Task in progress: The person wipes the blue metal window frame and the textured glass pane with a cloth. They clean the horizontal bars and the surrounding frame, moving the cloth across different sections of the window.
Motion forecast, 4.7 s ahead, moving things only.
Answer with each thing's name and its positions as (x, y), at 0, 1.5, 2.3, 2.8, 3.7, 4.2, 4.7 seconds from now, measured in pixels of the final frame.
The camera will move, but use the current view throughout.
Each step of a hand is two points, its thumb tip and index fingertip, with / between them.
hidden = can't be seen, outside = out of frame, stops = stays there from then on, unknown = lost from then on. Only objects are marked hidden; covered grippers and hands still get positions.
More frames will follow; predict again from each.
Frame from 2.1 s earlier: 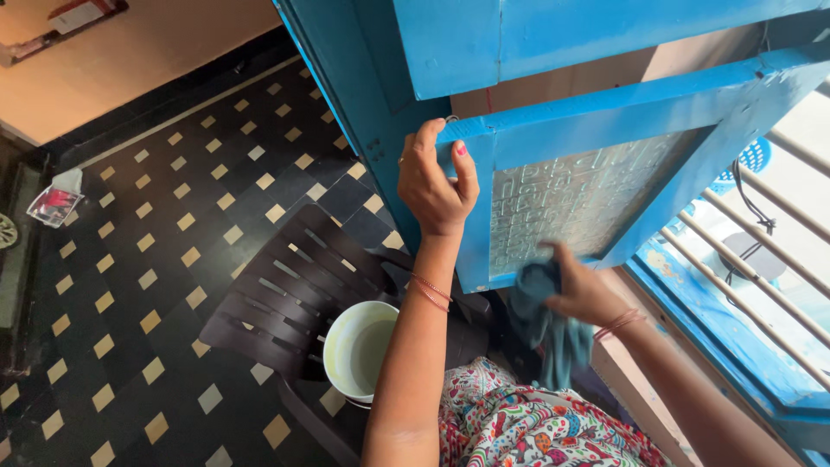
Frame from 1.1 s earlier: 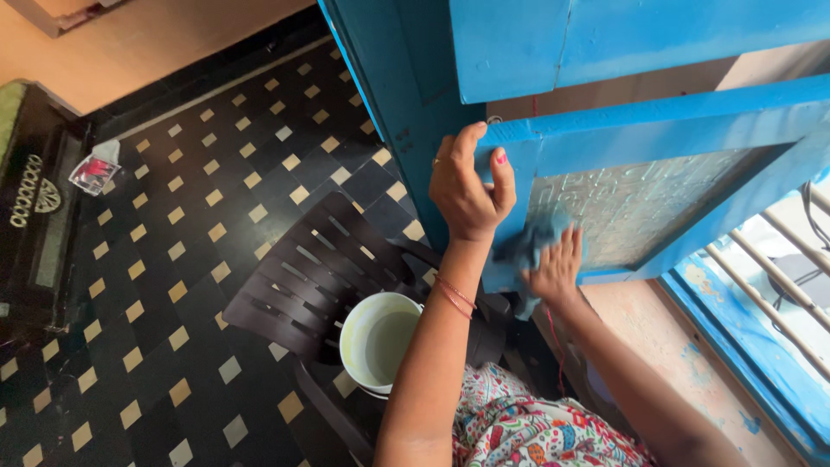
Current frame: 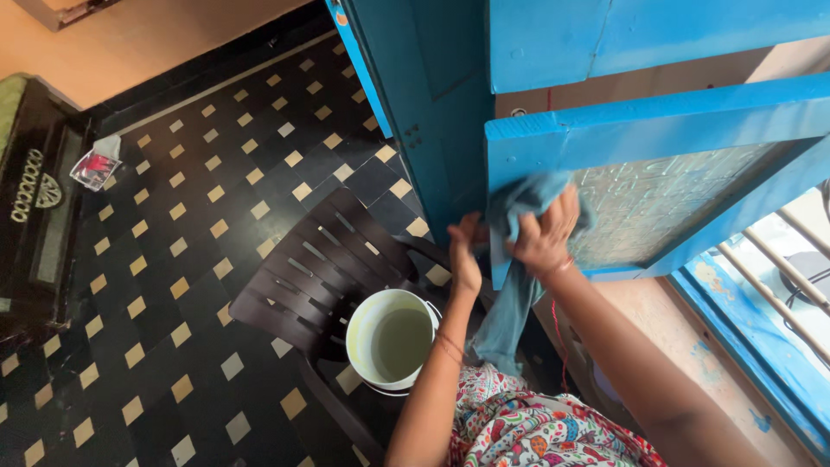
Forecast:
blue-grey cleaning cloth: (525, 227) (531, 291) (708, 161) (574, 294) (589, 294) (751, 177) (605, 269)
small blue window shutter with textured glass: (648, 201) (545, 183) (585, 197) (603, 207) (638, 201) (646, 197) (644, 194)
left hand: (452, 228)/(486, 215) (468, 248)/(458, 220) (496, 264)/(487, 233) (520, 249)/(508, 214) (526, 247)/(496, 221) (530, 239)/(511, 216) (523, 244)/(511, 218)
right hand: (503, 226)/(521, 203) (591, 255)/(612, 258) (768, 134)/outside (593, 277)/(609, 274) (606, 270)/(624, 266) (793, 167)/(810, 179) (594, 224)/(612, 226)

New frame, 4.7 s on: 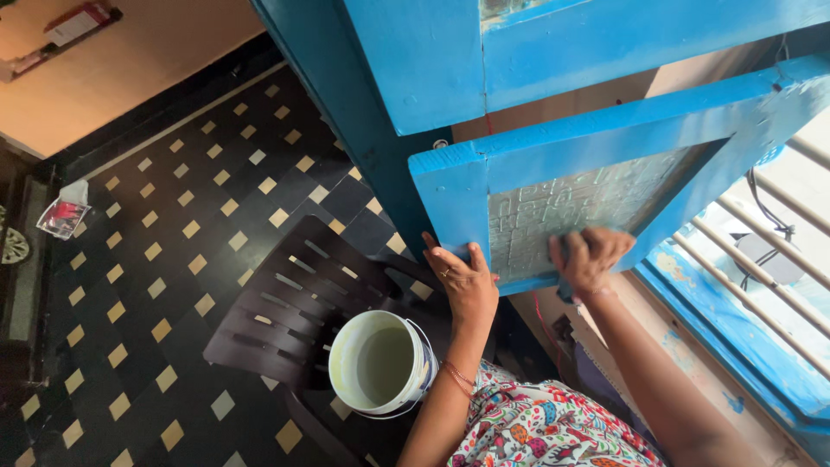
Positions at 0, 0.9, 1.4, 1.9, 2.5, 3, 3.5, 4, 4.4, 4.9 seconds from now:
blue-grey cleaning cloth: (567, 279) (550, 281) (515, 257) (527, 277) (544, 288) (658, 255) (565, 244) (585, 249) (591, 216) (561, 265)
left hand: (487, 260)/(470, 237) (488, 263)/(461, 236) (481, 266)/(455, 239) (515, 280)/(460, 250) (540, 280)/(525, 264) (510, 250)/(490, 226) (494, 218)/(472, 194) (487, 216)/(475, 199) (484, 214)/(471, 198) (480, 217)/(465, 201)
right hand: (553, 234)/(569, 236) (504, 278)/(509, 272) (496, 217)/(511, 204) (484, 255)/(494, 250) (588, 293)/(590, 263) (673, 261)/(697, 235) (509, 247)/(521, 217) (534, 265)/(525, 239) (575, 218)/(583, 201) (558, 273)/(532, 264)

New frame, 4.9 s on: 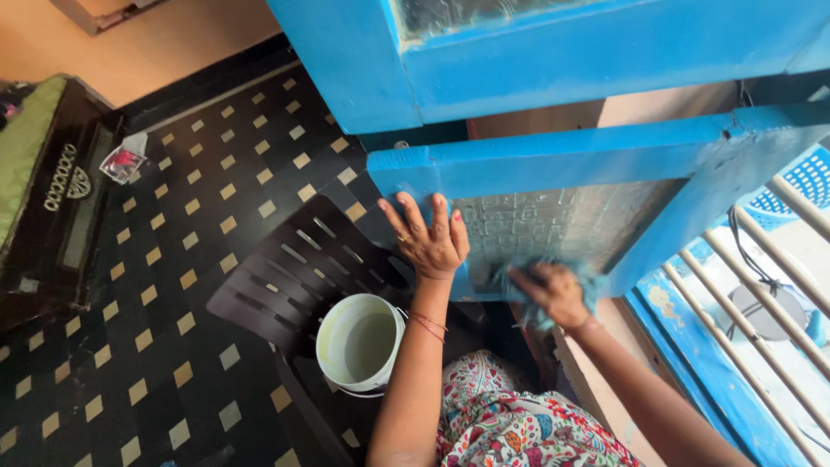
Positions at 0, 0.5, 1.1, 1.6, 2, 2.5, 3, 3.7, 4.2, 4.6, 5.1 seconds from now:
blue-grey cleaning cloth: (545, 283) (554, 292) (669, 179) (603, 184) (570, 189) (555, 175) (676, 183) (615, 250) (594, 284) (604, 242) (587, 264)
small blue window shutter with textured glass: (558, 233) (552, 231) (540, 243) (519, 255) (551, 249) (578, 256) (581, 244) (596, 249) (588, 238) (589, 236) (587, 245)
left hand: (457, 216)/(438, 196) (449, 209)/(429, 190) (456, 212)/(436, 192) (443, 216)/(418, 196) (464, 217)/(422, 197) (480, 214)/(434, 198) stops
right hand: (541, 291)/(515, 275) (562, 301)/(542, 282) (571, 178)/(631, 163) (608, 162)/(620, 130) (484, 179)/(509, 133) (550, 179)/(547, 152) (654, 205)/(697, 167) (573, 266)/(620, 231) (567, 301)/(595, 272) (581, 240)/(634, 210) (546, 266)/(584, 238)

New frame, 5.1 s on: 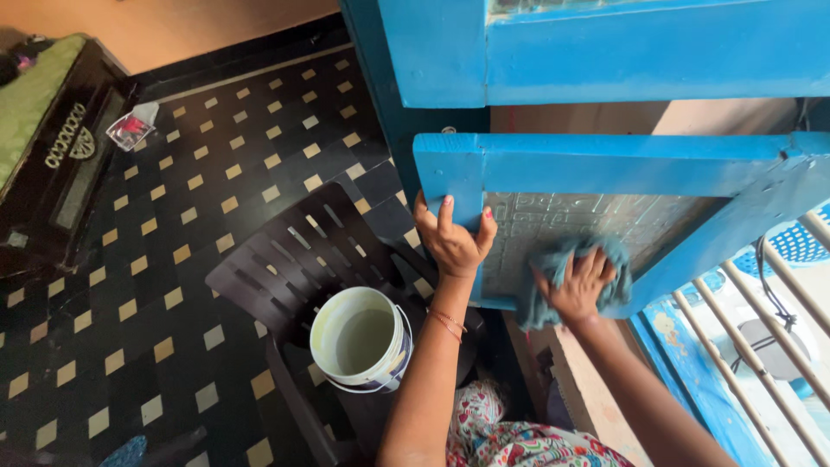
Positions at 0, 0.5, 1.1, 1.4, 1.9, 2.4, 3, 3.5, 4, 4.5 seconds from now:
blue-grey cleaning cloth: (571, 266) (541, 289) (582, 246) (586, 285) (570, 308) (519, 313) (532, 313) (574, 327) (640, 272) (623, 276)
small blue window shutter with textured glass: (586, 243) (591, 245) (598, 241) (594, 242) (580, 248) (568, 259) (570, 254) (578, 245) (560, 248) (559, 236)
left hand: (487, 207)/(445, 194) (495, 211)/(452, 199) (496, 216)/(453, 200) (494, 217)/(452, 203) (488, 220)/(443, 206) (481, 221)/(433, 207) (475, 293)/(459, 270) (473, 343)/(464, 304) (500, 328)/(489, 288) (500, 320)/(504, 279)
right hand: (532, 267)/(569, 241) (502, 294)/(497, 266) (559, 262)/(578, 229) (552, 293)/(580, 270) (572, 326)/(549, 303) (511, 321)/(497, 302) (523, 330)/(508, 310) (577, 340)/(559, 317) (633, 274)/(687, 262) (601, 262)/(650, 261)

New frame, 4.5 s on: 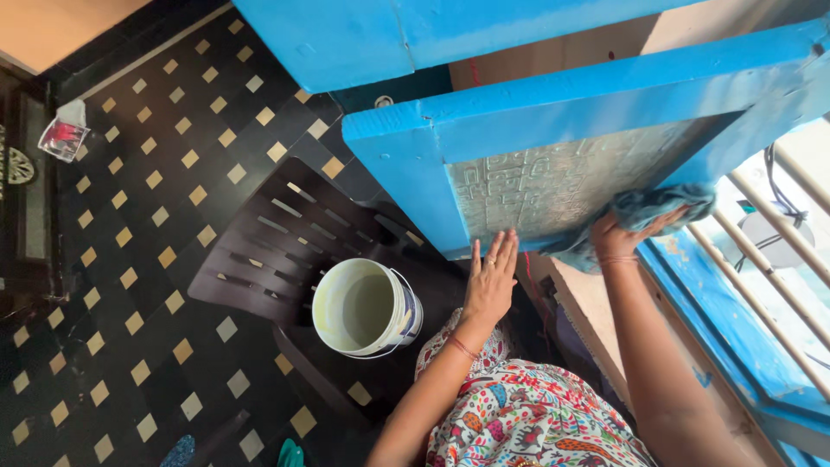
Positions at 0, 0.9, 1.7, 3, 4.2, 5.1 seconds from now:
blue-grey cleaning cloth: (642, 214) (752, 143) (510, 262) (698, 203) (583, 305) outside
small blue window shutter with textured glass: (571, 182) (583, 195) (610, 222) (589, 227) (597, 236) (624, 258)
left hand: (515, 279)/(515, 236) (559, 282)/(526, 235) (442, 289)/(406, 233) (499, 241)/(458, 208) (498, 218)/(463, 212) (526, 265)/(450, 238)
right hand: (617, 202)/(671, 193) (720, 150)/(792, 128) (479, 281)/(462, 259) (756, 163)/outside (625, 309)/(619, 313) outside

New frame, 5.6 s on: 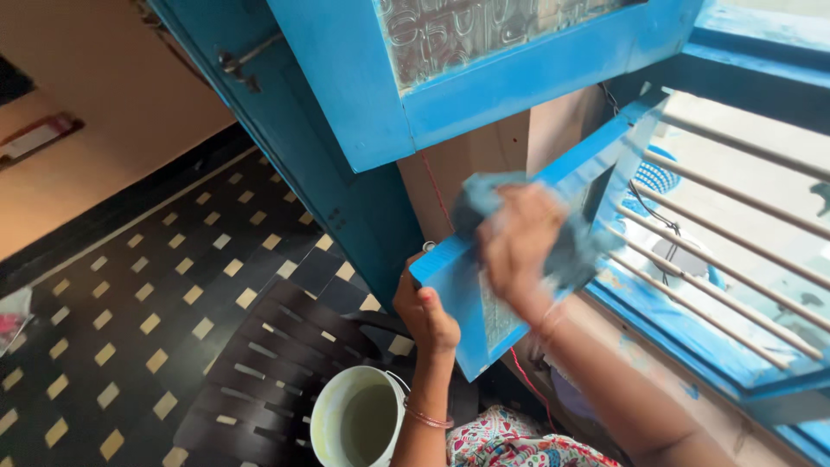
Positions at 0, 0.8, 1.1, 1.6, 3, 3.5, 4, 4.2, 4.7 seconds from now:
blue-grey cleaning cloth: (532, 227) (581, 149) (450, 258) (592, 147) (492, 278) (479, 288) (471, 284) (486, 253) (520, 255)
small blue window shutter with textured glass: (538, 246) (531, 250) (544, 233) (529, 256) (489, 238) (487, 235) (486, 239) (487, 237) (497, 243)
left hand: (429, 289)/(436, 253) (414, 300)/(440, 271) (417, 296)/(417, 270) (397, 295)/(429, 266) (354, 268)/(388, 245) (347, 266)/(382, 248) (342, 264)/(376, 243) (344, 264)/(379, 245) (361, 268)/(393, 244)
right hand: (485, 228)/(493, 206) (579, 150)/(583, 126) (426, 289)/(433, 254) (564, 155)/(574, 131) (515, 230)/(521, 212) (502, 245)/(501, 234) (481, 262)/(481, 257) (484, 245)/(485, 231) (499, 253)/(498, 244)

